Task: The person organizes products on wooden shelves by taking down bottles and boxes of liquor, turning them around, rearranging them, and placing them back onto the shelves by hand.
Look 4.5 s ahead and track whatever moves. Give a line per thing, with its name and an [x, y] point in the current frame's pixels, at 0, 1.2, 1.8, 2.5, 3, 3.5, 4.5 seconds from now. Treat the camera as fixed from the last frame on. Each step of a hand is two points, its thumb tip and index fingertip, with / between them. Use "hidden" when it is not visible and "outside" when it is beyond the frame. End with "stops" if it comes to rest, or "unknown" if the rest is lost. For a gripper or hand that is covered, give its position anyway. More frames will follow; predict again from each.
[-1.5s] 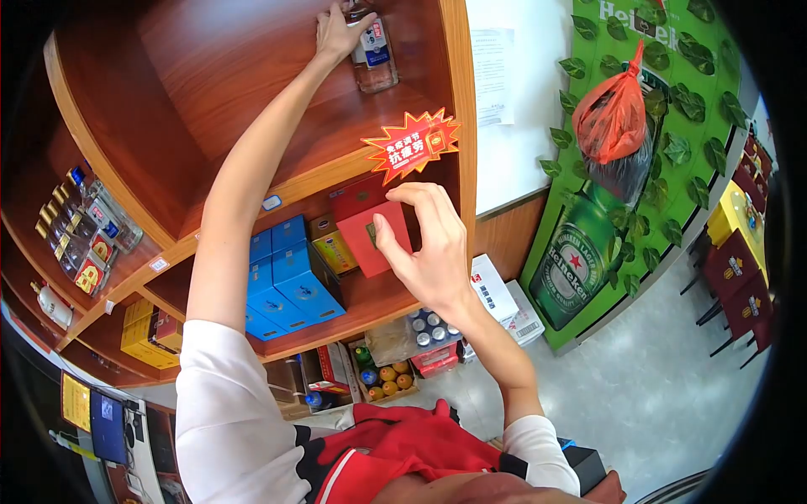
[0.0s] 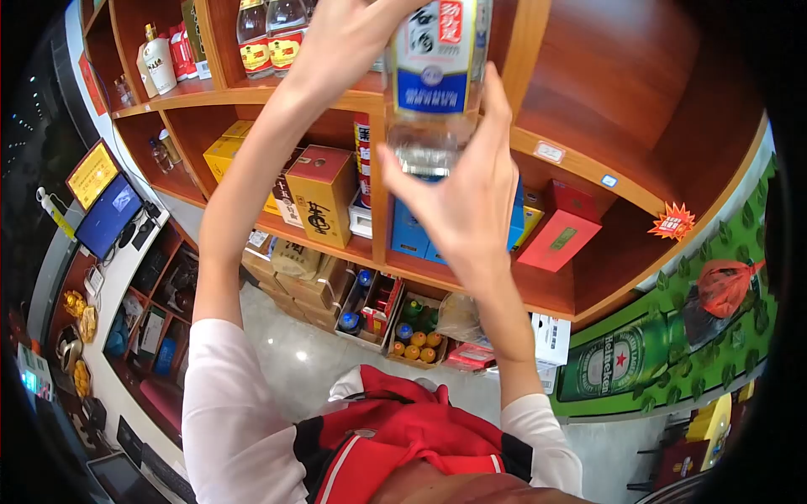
clear liquor bottle with blue label: [435, 76] hidden [423, 55] [421, 31] stops
gold liquor box with red top: [322, 195] [322, 195] [322, 195] [322, 195] [305, 189] [306, 237] [492, 369]

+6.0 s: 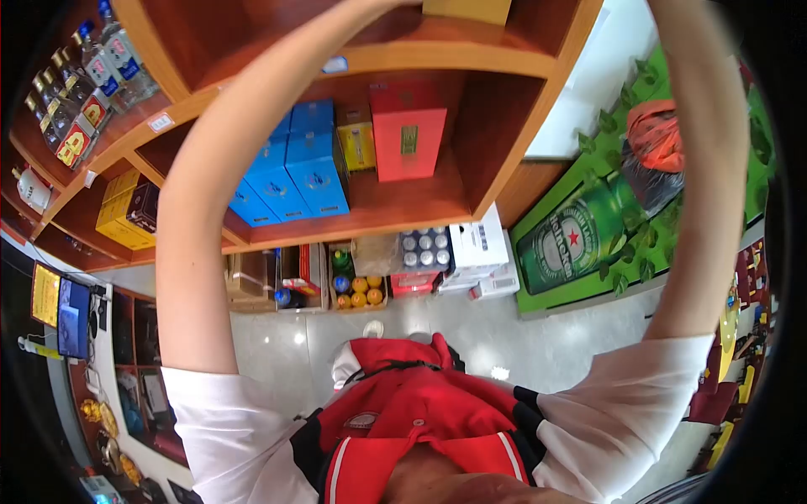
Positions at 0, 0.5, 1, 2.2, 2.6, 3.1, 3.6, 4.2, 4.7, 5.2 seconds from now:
red starburst sign with white back: [499, 373] [499, 373] [499, 373] [497, 376] [504, 339] [527, 257] [516, 174] [517, 66] stops

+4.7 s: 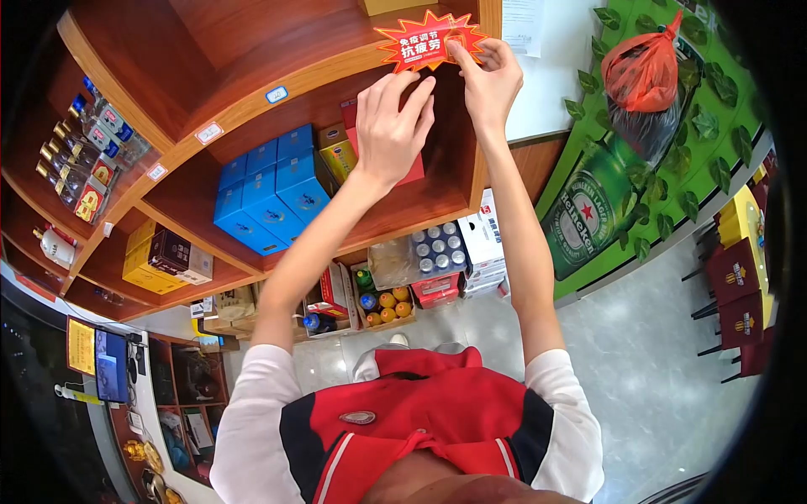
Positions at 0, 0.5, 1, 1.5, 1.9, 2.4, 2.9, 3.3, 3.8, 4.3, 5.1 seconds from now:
red starburst sign with white back: [430, 43] [430, 40] [409, 42] [406, 43] [400, 42] [395, 50] [422, 45] stops
maroon and cream liquor box: [180, 256] [180, 256] [180, 256] [180, 256] [180, 256] [180, 256] [180, 256] [175, 255] [196, 286] [184, 275] [262, 14]
left hand: [425, 103]/[430, 80] [401, 91]/[423, 58] [401, 49]/outside [402, 49]/[379, 14] [408, 47]/[373, 17] [312, 267]/[300, 255] [169, 260]/[146, 265] [169, 257]/[149, 258] [156, 293]/[158, 292] [122, 326]/[110, 287] outside
right hand: [450, 43]/[471, 48] [474, 37]/[488, 68] [437, 4]/[439, 39] outside/[426, 30] outside/[426, 31] outside/[429, 36] [301, 209]/[312, 212] [198, 293]/[198, 279] [204, 315]/[194, 276] [216, 329]/[215, 274] [274, 50]/outside

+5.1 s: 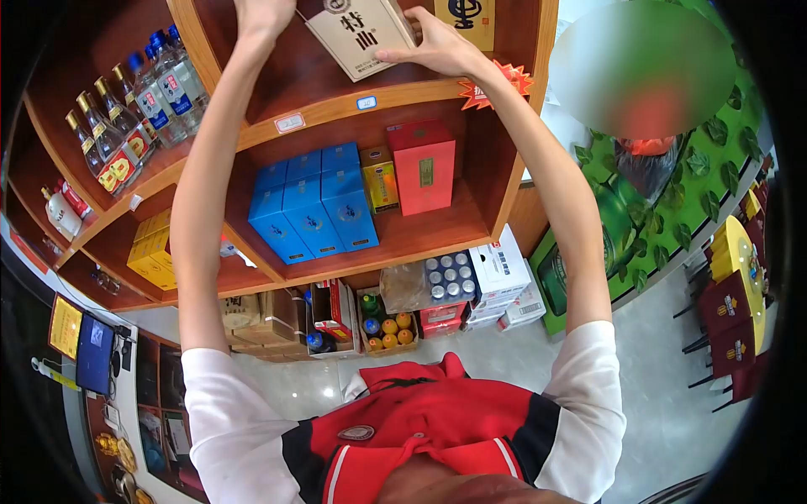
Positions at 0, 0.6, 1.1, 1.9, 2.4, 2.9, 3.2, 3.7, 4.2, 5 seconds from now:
maroon and cream liquor box: [357, 28] [423, 27] [449, 18] [491, 6] stops
yellow and red liquor box: [173, 254] [173, 254] [173, 254] [173, 254] [173, 254] [166, 257] [188, 284] [206, 266] [314, 158] [323, 22]
right hand: [379, 62]/[406, 19] [433, 60]/[454, 40] unknown

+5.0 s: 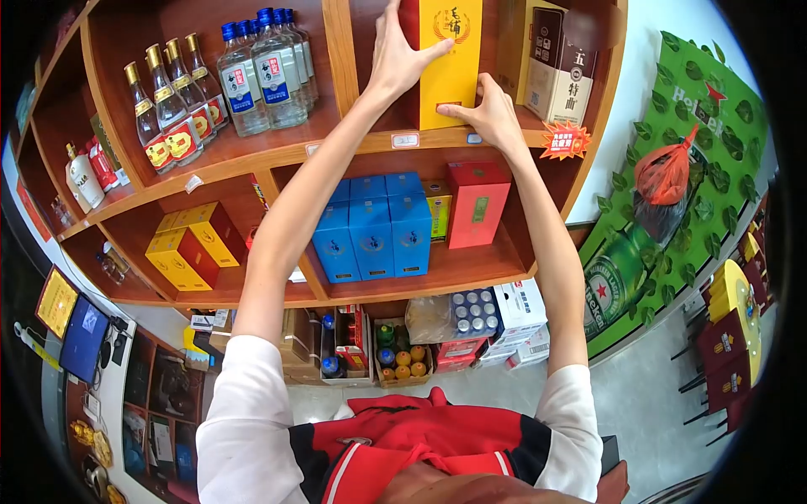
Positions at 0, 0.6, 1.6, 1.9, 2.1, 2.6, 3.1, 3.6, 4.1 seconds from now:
yellow and red liquor box: [449, 57] [399, 48] hidden hidden hidden hidden [381, 66] stops
yellow and red liquor box: [217, 233] [217, 233] [219, 222] [206, 256] [203, 280] [261, 288] [436, 204] [500, 69] [464, 55]
left hand: [446, 47]/outside [329, 280]/[326, 270] [225, 233]/[208, 216] [200, 253]/[181, 244] [177, 277]/[166, 274] [191, 292]/[200, 279] [414, 321]/[359, 228] [480, 143]/[431, 52] [454, 97]/[419, 53]
right hand: [437, 108]/[467, 89] [385, 92]/[420, 62] [307, 312]/[308, 306] [274, 322]/[276, 308] [247, 329]/[249, 292] [287, 331]/[298, 284] [450, 286]/[429, 266] [484, 147]/[506, 109] [454, 100]/[482, 73]

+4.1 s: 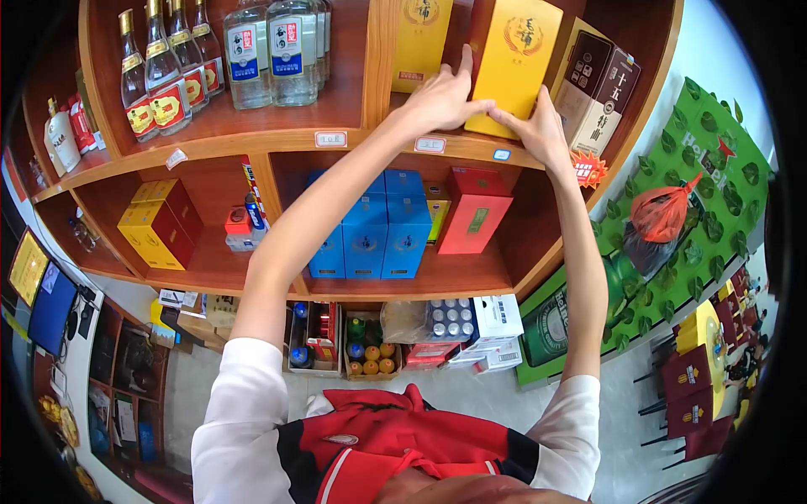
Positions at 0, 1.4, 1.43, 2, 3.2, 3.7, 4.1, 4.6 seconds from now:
yellow and red liquor box: [512, 66] hidden hidden hidden hidden [469, 56] stops
yellow and red liquor box: [160, 234] [164, 231] [164, 232] [186, 271] [511, 158] [569, 84] [540, 79] [516, 60]
left hand: [491, 107]/[459, 51] [162, 224]/[137, 218] [162, 225]/[137, 219] [139, 259]/[144, 261] [516, 258]/[445, 165] [566, 129]/[529, 56] [525, 102]/[505, 61] [368, 274]/[371, 267]
right hand: [491, 110]/[522, 87] [300, 278]/[293, 263] [294, 284]/[288, 271] [209, 318]/[205, 269] [515, 281]/[526, 227] [553, 135]/[570, 110] [526, 111]/[557, 96] [502, 93]/[530, 80]

